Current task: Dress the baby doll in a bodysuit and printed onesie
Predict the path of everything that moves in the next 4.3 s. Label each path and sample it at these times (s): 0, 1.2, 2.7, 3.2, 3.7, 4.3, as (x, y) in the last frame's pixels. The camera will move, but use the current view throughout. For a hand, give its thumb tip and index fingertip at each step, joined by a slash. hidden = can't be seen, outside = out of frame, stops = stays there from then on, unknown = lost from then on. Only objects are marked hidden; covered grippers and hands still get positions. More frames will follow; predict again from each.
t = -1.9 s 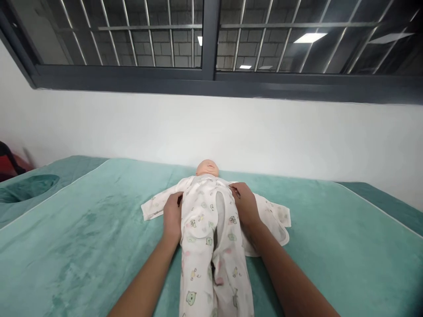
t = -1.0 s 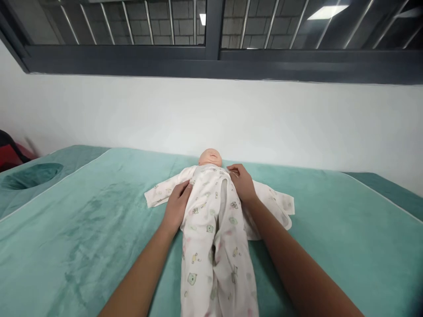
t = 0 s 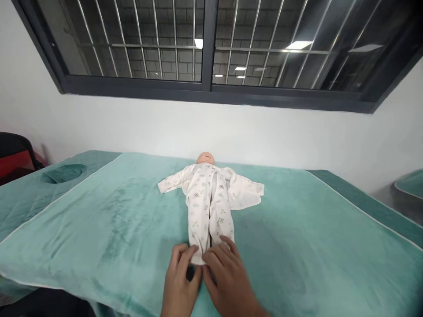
white printed baby pants: (210, 211) (214, 215) (213, 209) (210, 208) (207, 202) (207, 202)
left hand: (197, 260)/(199, 248) (220, 262)/(228, 257) (202, 191)/(199, 198) (207, 178)/(201, 172) (198, 167)/(198, 170) (193, 166)/(192, 170)
right hand: (209, 257)/(204, 263) (243, 277)/(237, 275) (200, 162)/(204, 162) (216, 167)/(214, 166) (221, 174)/(220, 174) (221, 167)/(220, 170)

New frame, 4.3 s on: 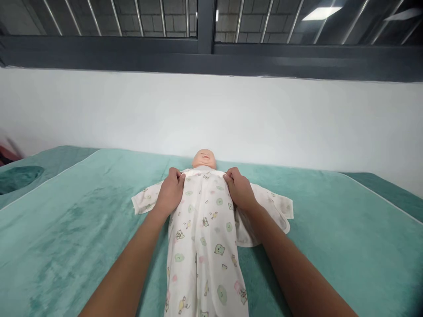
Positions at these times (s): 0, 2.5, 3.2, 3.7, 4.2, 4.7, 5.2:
white printed baby pants: (204, 236) (205, 263) (216, 264) stops
white printed long-sleeved baby shirt: (218, 195) (218, 195) (219, 197) (218, 198) (220, 197) (218, 201) (219, 207)
left hand: (183, 175)/(181, 179) (190, 190)/(193, 181) (189, 226)/(193, 230) (197, 243)/(203, 219) (178, 243)/(187, 236) (165, 233)/(173, 226) (122, 242)/(131, 234)
right hand: (226, 175)/(225, 177) (266, 309)/(249, 286) unknown

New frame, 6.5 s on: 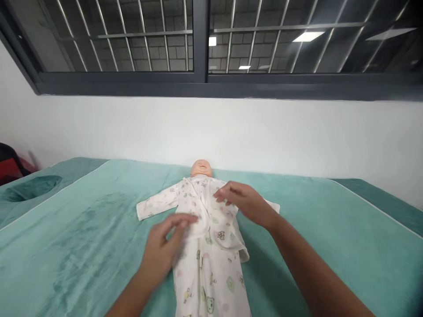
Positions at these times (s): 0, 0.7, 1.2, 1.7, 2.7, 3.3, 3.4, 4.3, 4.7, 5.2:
left hand: (184, 221)/(193, 220) (200, 173)/(200, 170) (200, 172)/(200, 174) (198, 174)/(201, 178) (201, 172)/(201, 175) (202, 173)/(202, 176) (202, 173)/(202, 175) (201, 175)/(199, 174) (201, 177)/(198, 171) (199, 175)/(205, 174)
right hand: (221, 189)/(222, 201) (211, 168)/(211, 177) (206, 175)/(204, 178) (201, 175)/(201, 178) (204, 177)/(202, 173) (205, 179)/(202, 174) (206, 179)/(202, 174) (204, 181)/(195, 173) (205, 180)/(200, 171) (207, 174)/(207, 171)

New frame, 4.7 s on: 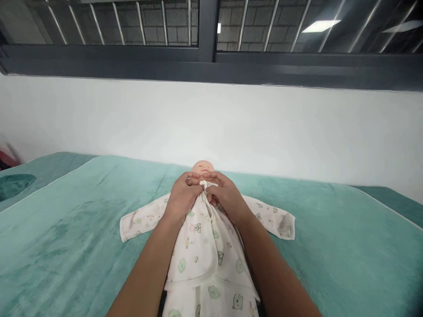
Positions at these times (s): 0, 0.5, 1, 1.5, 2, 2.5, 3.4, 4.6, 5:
left hand: (204, 188)/(200, 178) (201, 183)/(209, 181) (198, 194)/(205, 192) (204, 200)/(204, 202) (205, 196)/(206, 200) (207, 197)/(203, 201) (202, 211)/(200, 214) (207, 216)/(205, 218) (210, 215)/(203, 218)
right hand: (210, 192)/(203, 179) (212, 182)/(211, 178) (206, 201)/(212, 207) (214, 201)/(210, 204) (213, 198)/(209, 196) (206, 206)/(207, 200) (206, 212)/(222, 224) (206, 212)/(212, 222) (210, 211)/(213, 223)

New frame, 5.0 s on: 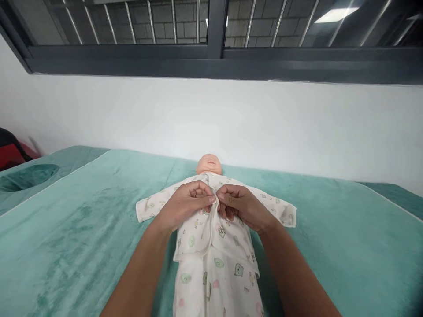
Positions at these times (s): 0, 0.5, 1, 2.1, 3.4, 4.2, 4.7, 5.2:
white printed long-sleeved baby shirt: (214, 217) (212, 220) (213, 219) (215, 227) (215, 213) (215, 219) stops
left hand: (218, 197)/(212, 200) (217, 202)/(213, 204) (213, 201)/(211, 197) (196, 258)/(210, 246) (131, 207)/(136, 199) (205, 183)/(210, 177) (205, 175)/(210, 175) (205, 175)/(211, 175)
right hand: (218, 194)/(220, 206) (213, 209)/(218, 204) (215, 207)/(219, 200) (244, 238)/(238, 243) (292, 201)/(291, 195) (221, 182)/(211, 176) (222, 182)/(213, 177) (226, 179)/(218, 178)

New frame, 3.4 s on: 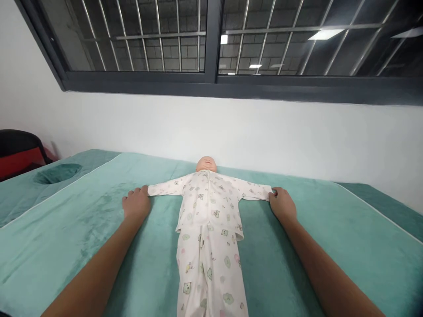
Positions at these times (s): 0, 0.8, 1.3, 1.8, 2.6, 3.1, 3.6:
left hand: (144, 195)/(147, 190) (202, 175)/(206, 172) (202, 170)/(207, 171) (202, 171)/(207, 172) (206, 172)/(211, 171) (205, 172)/(211, 169) (194, 245)/(196, 223)
right hand: (272, 193)/(273, 189) (214, 175)/(207, 172) (215, 175)/(208, 172) (218, 174)/(213, 174) (216, 175)/(209, 172) (214, 174)/(207, 171) (220, 247)/(221, 217)

